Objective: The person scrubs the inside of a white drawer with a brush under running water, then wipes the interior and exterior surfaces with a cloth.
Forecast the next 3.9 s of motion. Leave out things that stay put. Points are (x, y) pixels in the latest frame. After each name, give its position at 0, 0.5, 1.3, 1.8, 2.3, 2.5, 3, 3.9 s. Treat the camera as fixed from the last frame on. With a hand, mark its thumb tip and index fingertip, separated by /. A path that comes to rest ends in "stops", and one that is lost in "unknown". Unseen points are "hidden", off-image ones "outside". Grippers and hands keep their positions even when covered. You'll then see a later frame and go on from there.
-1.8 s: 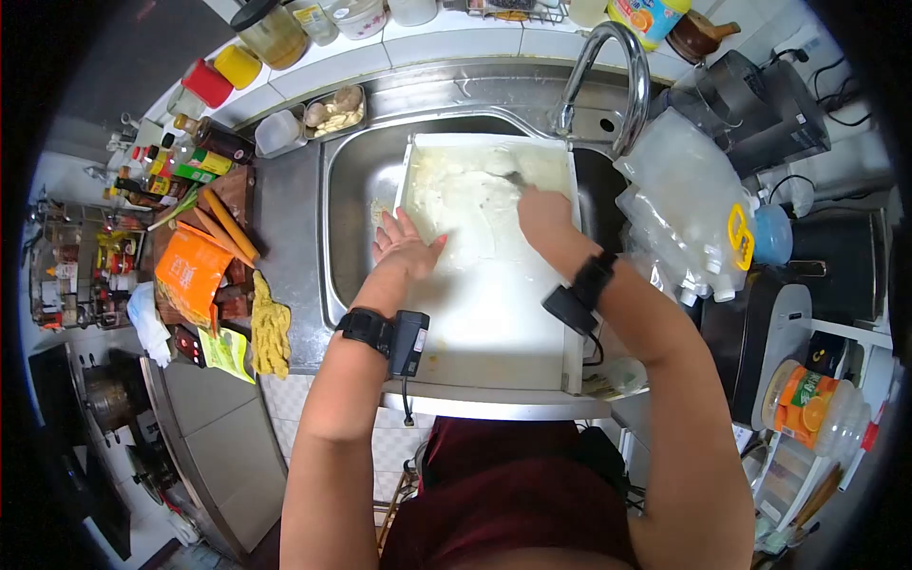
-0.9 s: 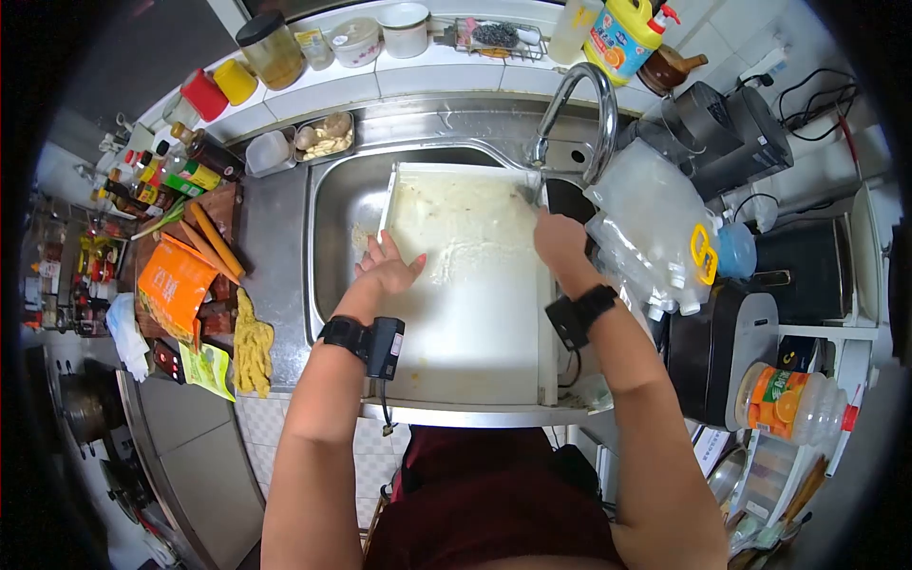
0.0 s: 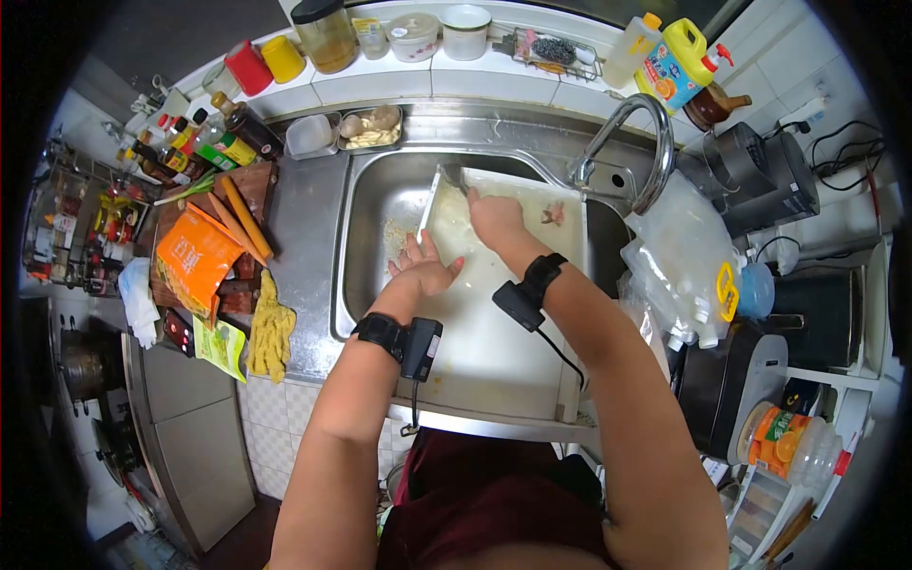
white drawer with grey front: hidden hidden hidden hidden hidden hidden (495, 300) (487, 320)
metal-handled scrubbing brush: (462, 185) (581, 222) (493, 189) (458, 199) (552, 239) (523, 256) (571, 311) (590, 318)
right hand: (480, 210)/(479, 197) (578, 241)/(583, 233) (509, 195)/(512, 196) (474, 213)/(473, 211) (568, 265)/(557, 249) (551, 279)/(545, 267) (587, 339)/(600, 340) (567, 357)/(568, 353)

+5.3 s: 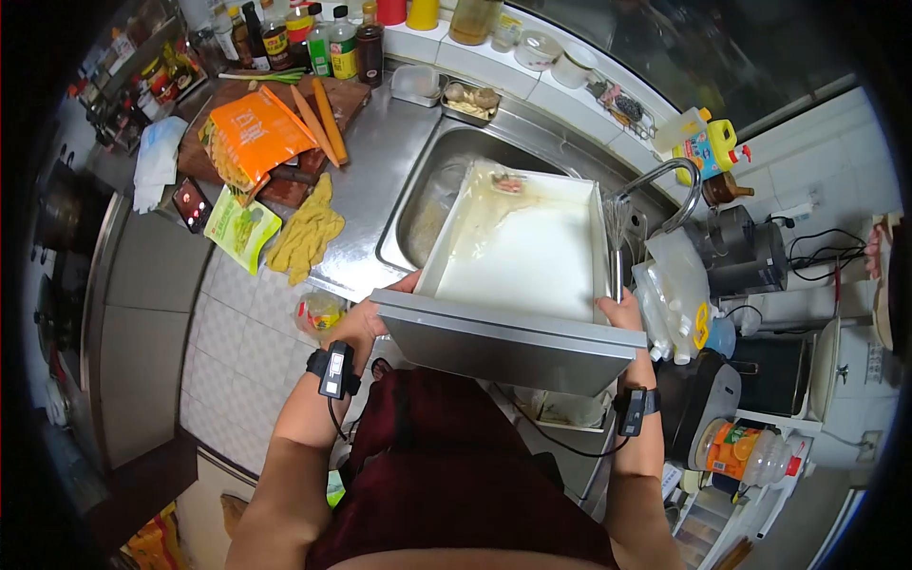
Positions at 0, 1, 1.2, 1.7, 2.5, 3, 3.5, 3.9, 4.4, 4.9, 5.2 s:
white drawer with grey front: (516, 274) (515, 260) (514, 255) (530, 255) (530, 271) (532, 271) (530, 276) (532, 278) (533, 275) stops
metal-handled scrubbing brush: (616, 249) (556, 157) (540, 149) (539, 133) (608, 196) (621, 277) (604, 304) (605, 304) (607, 306) (612, 307) (591, 253)
left hand: (422, 293)/(439, 271) (411, 312)/(435, 301) (422, 321)/(445, 309) (466, 336)/(486, 312) (440, 343)/(459, 311) (449, 324)/(470, 281) (461, 321)/(483, 282) (464, 312)/(485, 275) (464, 303)/(481, 268) (494, 267)/(499, 228) (541, 313)/(550, 285)
right hand: (598, 300)/(597, 292) (571, 210)/(582, 211) (559, 204)/(571, 201) (568, 201)/(588, 199) (613, 266)/(620, 266) (600, 319)/(602, 312) (583, 338)/(583, 336) (587, 337)/(587, 337) (590, 337)/(590, 337) (615, 338)/(620, 331) (600, 282)/(609, 272)

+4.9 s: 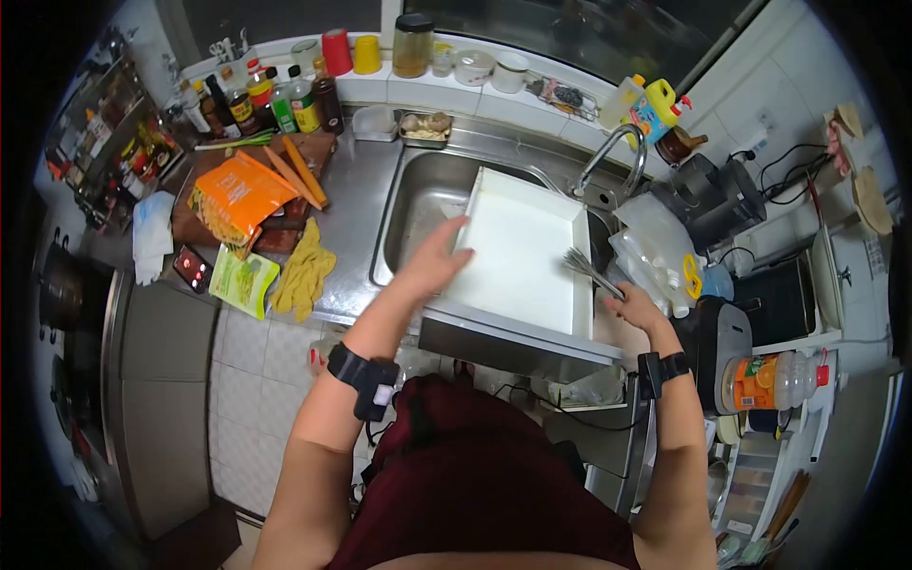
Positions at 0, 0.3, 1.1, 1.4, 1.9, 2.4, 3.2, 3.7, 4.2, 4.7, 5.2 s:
metal-handled scrubbing brush: (594, 275) (562, 231) (556, 180) (545, 180) (578, 209) (588, 220) (590, 225) (582, 227) (575, 231) (570, 236) (558, 211)
left hand: (470, 255)/(468, 223) (526, 293)/(529, 267) (517, 288)/(515, 274) (517, 288)/(515, 275) (519, 288)/(518, 276) (521, 285)/(522, 278) (524, 281)/(523, 279) (521, 283)/(523, 279) (522, 282)/(524, 279) (554, 298)/(550, 287) (529, 310)/(523, 300)
right hand: (605, 302)/(609, 296) (576, 255)/(583, 244) (552, 191)/(565, 186) (543, 199)/(551, 196) (587, 212)/(582, 222) (594, 229)/(594, 228) (601, 229)/(597, 230) (591, 239)/(589, 233) (585, 242)/(584, 236) (580, 245)/(577, 239) (568, 221)/(565, 219)

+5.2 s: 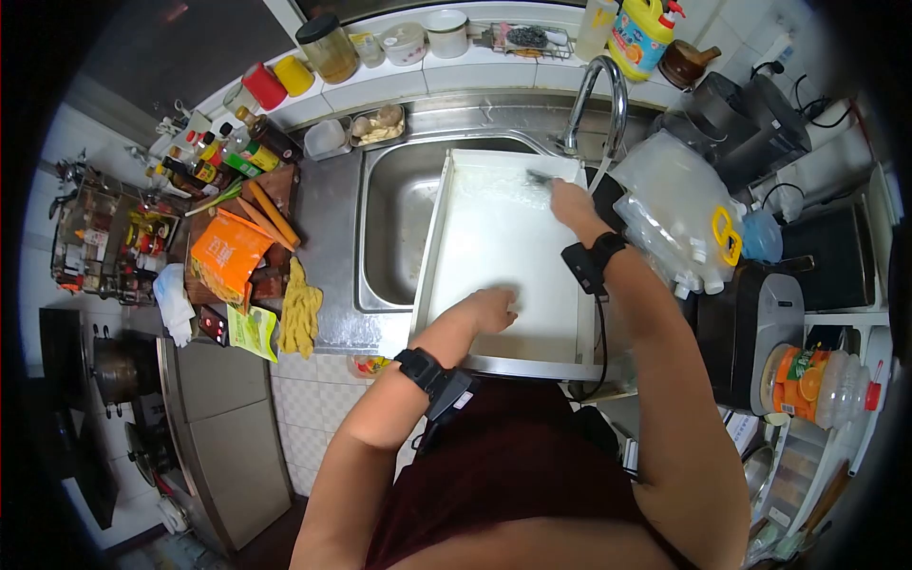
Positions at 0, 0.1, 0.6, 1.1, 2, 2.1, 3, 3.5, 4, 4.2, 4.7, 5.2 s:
metal-handled scrubbing brush: (544, 181) (519, 184) (502, 187) (468, 177) (469, 196) (480, 169) (503, 157) (547, 195) (459, 185) (453, 244) (477, 195) (509, 198)
left hand: (514, 318)/(511, 303) (515, 336)/(513, 321) (511, 347)/(513, 327) stops
right hand: (558, 192)/(557, 189) (540, 196)/(536, 191) (519, 198)/(516, 195) (487, 190)/(480, 184) (493, 200)/(481, 191) (504, 184)/(493, 174) (513, 179)/(510, 164) (561, 213)/(559, 201) (485, 205)/(473, 191) (494, 259)/(473, 248) (499, 215)/(487, 201) (534, 222)/(517, 208)

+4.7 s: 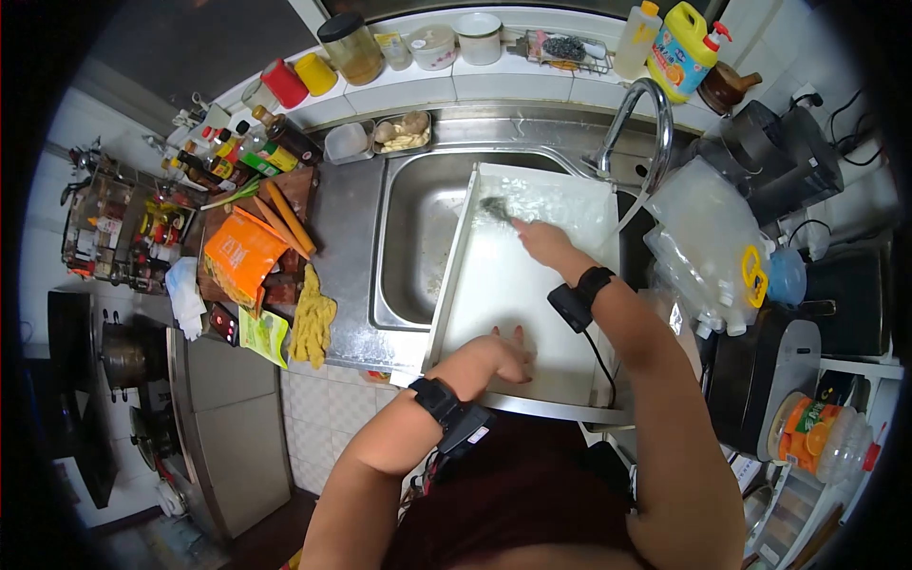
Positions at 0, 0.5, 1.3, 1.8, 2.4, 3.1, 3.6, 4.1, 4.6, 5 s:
metal-handled scrubbing brush: (503, 215) (536, 220) (530, 207) (497, 201) (498, 224) (600, 224) (605, 292) (566, 239) (491, 281) (508, 302)
left hand: (529, 383)/(532, 358) (529, 381)/(530, 356) (528, 381)/(530, 357) (531, 383)/(531, 356) (529, 383)/(532, 354) (526, 380)/(531, 354) (525, 377)/(528, 353) (525, 375)/(525, 355) (511, 327)/(512, 306) (454, 319)/(441, 301)
right hand: (525, 237)/(513, 221) (560, 248)/(544, 232) (540, 227)/(537, 227) (520, 218)/(510, 214) (524, 240)/(514, 237) (603, 247)/(603, 247) (636, 297)/(627, 293) (592, 249)/(593, 243) (525, 289)/(509, 279) (546, 292)/(523, 294)

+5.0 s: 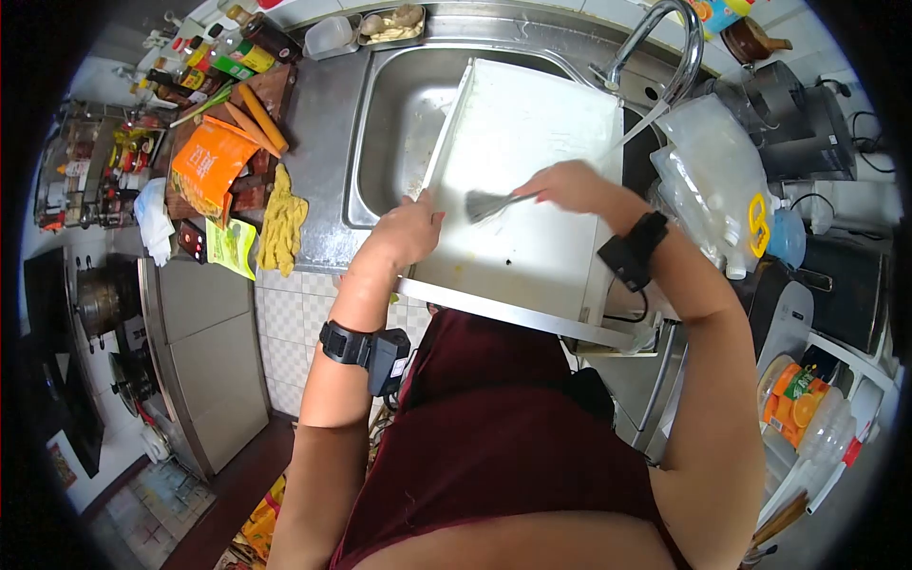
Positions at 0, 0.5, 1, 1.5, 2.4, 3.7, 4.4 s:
metal-handled scrubbing brush: (497, 202) (458, 255) (495, 268) (503, 184) (576, 257) (610, 148) (588, 159)
left hand: (438, 214)/(423, 195) (457, 222)/(434, 199) stops
right hand: (541, 196)/(515, 194) (504, 238)/(481, 241) (541, 240)/(513, 249) (549, 185)/(528, 180) (604, 228)/(590, 238) (631, 146)/(626, 149) (618, 163)/(615, 166)

